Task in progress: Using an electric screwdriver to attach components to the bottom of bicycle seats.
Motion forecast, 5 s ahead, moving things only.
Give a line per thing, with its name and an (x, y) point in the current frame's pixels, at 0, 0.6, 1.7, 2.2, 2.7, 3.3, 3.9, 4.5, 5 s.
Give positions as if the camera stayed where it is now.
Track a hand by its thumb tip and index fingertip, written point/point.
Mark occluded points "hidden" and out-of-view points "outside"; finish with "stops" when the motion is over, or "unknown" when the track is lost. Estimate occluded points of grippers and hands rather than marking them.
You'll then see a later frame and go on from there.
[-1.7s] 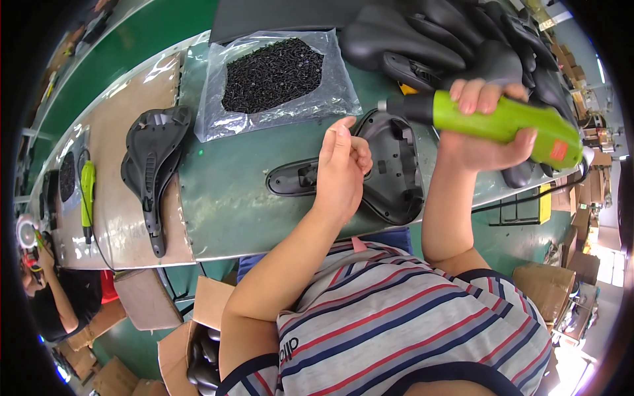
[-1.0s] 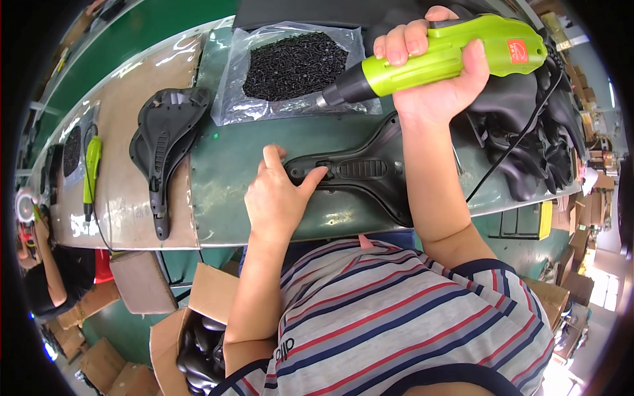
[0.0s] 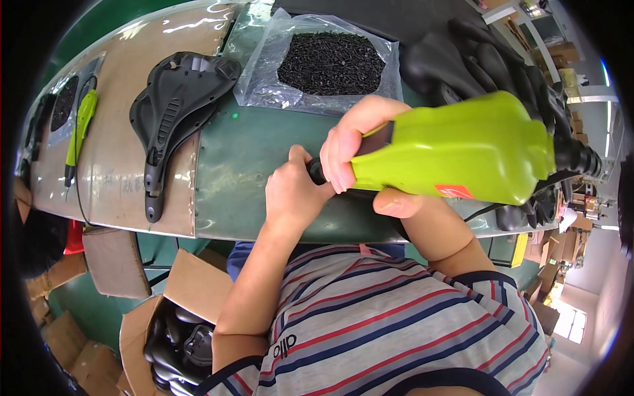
green electric screwdriver: (451, 153) (381, 96) (517, 197) (506, 187) (541, 223) (533, 225) (546, 207) (537, 193) (530, 201)
black bicycle seat: (367, 196) (378, 186) (391, 186) (391, 186) (391, 186) (391, 186) (378, 187) stops
small black screw: hidden hidden hidden hidden (418, 210) (409, 206) (495, 203) hidden hidden
left hand: (336, 180)/(308, 165) (341, 175)/(314, 159) (297, 76)/(287, 70) (362, 96)/(362, 96) (416, 211)/(423, 207) (408, 206)/(414, 203) (412, 194)/(419, 166) stops
right hand: (372, 228)/(342, 151) (325, 186)/(306, 124) (510, 200)/(502, 169) (490, 186)/(485, 161) (569, 240)/(569, 204) (553, 257)/(557, 217) (534, 215)/(529, 177) (516, 204)/(501, 159) (504, 220)/(488, 175)

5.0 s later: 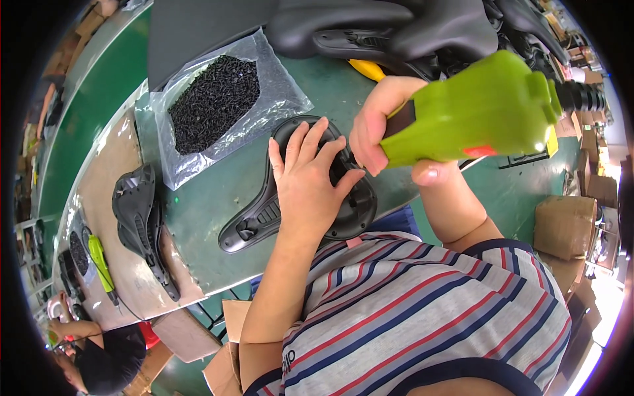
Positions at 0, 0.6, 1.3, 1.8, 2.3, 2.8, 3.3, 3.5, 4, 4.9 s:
green electric screwdriver: (468, 117) (463, 80) (448, 77) (498, 119) (484, 155) (436, 51) (425, 38) (411, 27) (358, 56) (389, 32)
left hand: (356, 173)/(341, 144) (266, 116)/(256, 102) (215, 116)/(219, 113) (297, 167)/(313, 170) (306, 158)/(312, 156) (327, 166)/(332, 164) (330, 170)/(333, 165) (332, 171)/(334, 168) (327, 168)/(330, 163) (334, 169)/(336, 164)
right hand: (421, 181)/(373, 123) (437, 116)/(399, 71) (416, 91)/(400, 66) (573, 149)/(533, 70) (534, 207)/(514, 118) (386, 87)/(351, 45) (375, 90)/(337, 59) (375, 77)/(332, 55) (294, 138)/(287, 61) (333, 98)/(319, 49)

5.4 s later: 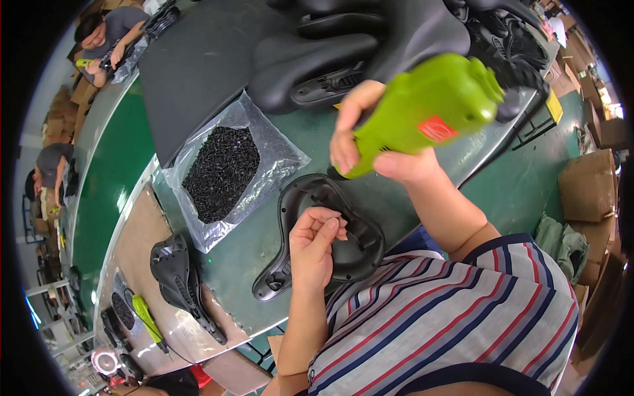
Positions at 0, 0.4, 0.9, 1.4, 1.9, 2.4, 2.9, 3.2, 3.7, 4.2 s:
green electric screwdriver: (421, 114) (429, 195) (344, 86) (353, 100) (358, 102) (421, 105) (459, 162) (437, 180) (397, 214) (368, 181)
left hand: (334, 221)/(336, 215) (336, 222)/(337, 217) (345, 223)/(346, 218) (346, 222)/(347, 217) (343, 219)/(345, 216) (337, 221)/(339, 216) (341, 223)/(342, 219) (346, 225)/(346, 219) (350, 225)/(351, 221) (354, 226)/(355, 221)
right hand: (379, 169)/(344, 119) (393, 252)/(360, 182) (302, 168)/(284, 131) (313, 180)/(292, 138) (317, 184)/(294, 140) (400, 152)/(352, 104) (456, 221)/(405, 156) (389, 249)/(338, 187) (305, 276)/(273, 227) (307, 207)/(287, 179)

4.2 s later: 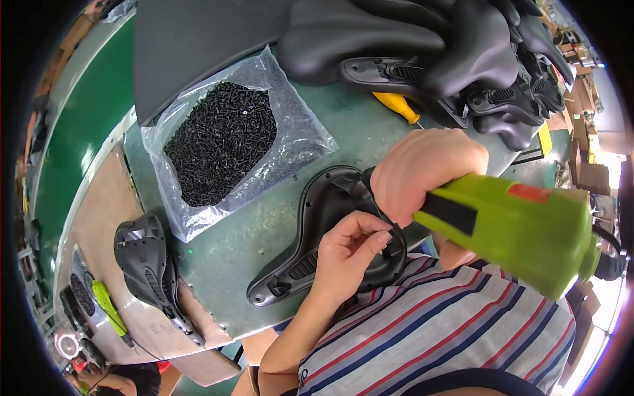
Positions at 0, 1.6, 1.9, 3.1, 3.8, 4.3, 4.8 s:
green electric screwdriver: (500, 223) (523, 149) (513, 135) (538, 182) (498, 190) (506, 240) (435, 210)
left hand: (384, 235)/(384, 230) (224, 178)/(211, 172) (198, 165)/(193, 171) (311, 221)/(329, 231) (318, 225)/(334, 231) (330, 230)/(345, 230) (350, 238)/(363, 225)
right hand: (408, 232)/(373, 186) (524, 197)/(446, 111) (479, 209)/(375, 109) (574, 193)/(490, 110) (557, 192)/(505, 152) (544, 270)/(510, 222) (379, 293)/(300, 207)

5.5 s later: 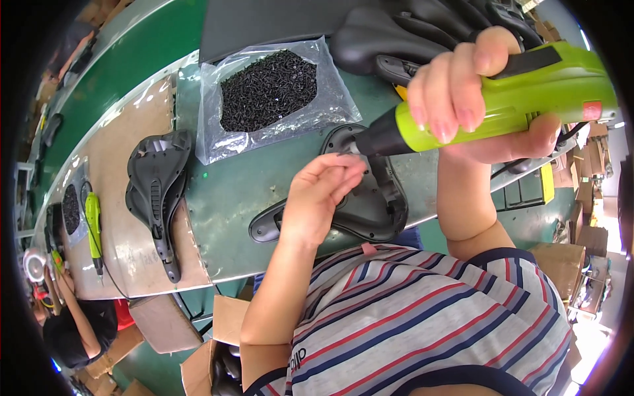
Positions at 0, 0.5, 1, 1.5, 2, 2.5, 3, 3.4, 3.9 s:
green electric screwdriver: (490, 101) (495, 165) (484, 238) (518, 206) (486, 249) (477, 283) (517, 176) (506, 149) (516, 168)
small black screw: (342, 154) (350, 188) hidden hidden hidden hidden hidden hidden hidden
small black screw: hidden hidden hidden hidden hidden hidden (374, 167) (380, 192) hidden
left hand: (345, 171)/(355, 163) (336, 176)/(343, 161) (338, 169)/(336, 152) (261, 107)/(254, 100) (341, 123)/(344, 124) (378, 147)/(389, 140) (369, 162)/(376, 159) (375, 187)/(379, 179) (379, 186)/(382, 174)
right hand: (553, 167)/(488, 67) (550, 203)/(527, 146) (503, 293)/(504, 233) (536, 243)/(499, 183) (473, 307)/(417, 259) (434, 322)/(407, 282) (569, 209)/(541, 152) (557, 150)/(522, 110) (557, 190)/(519, 144)

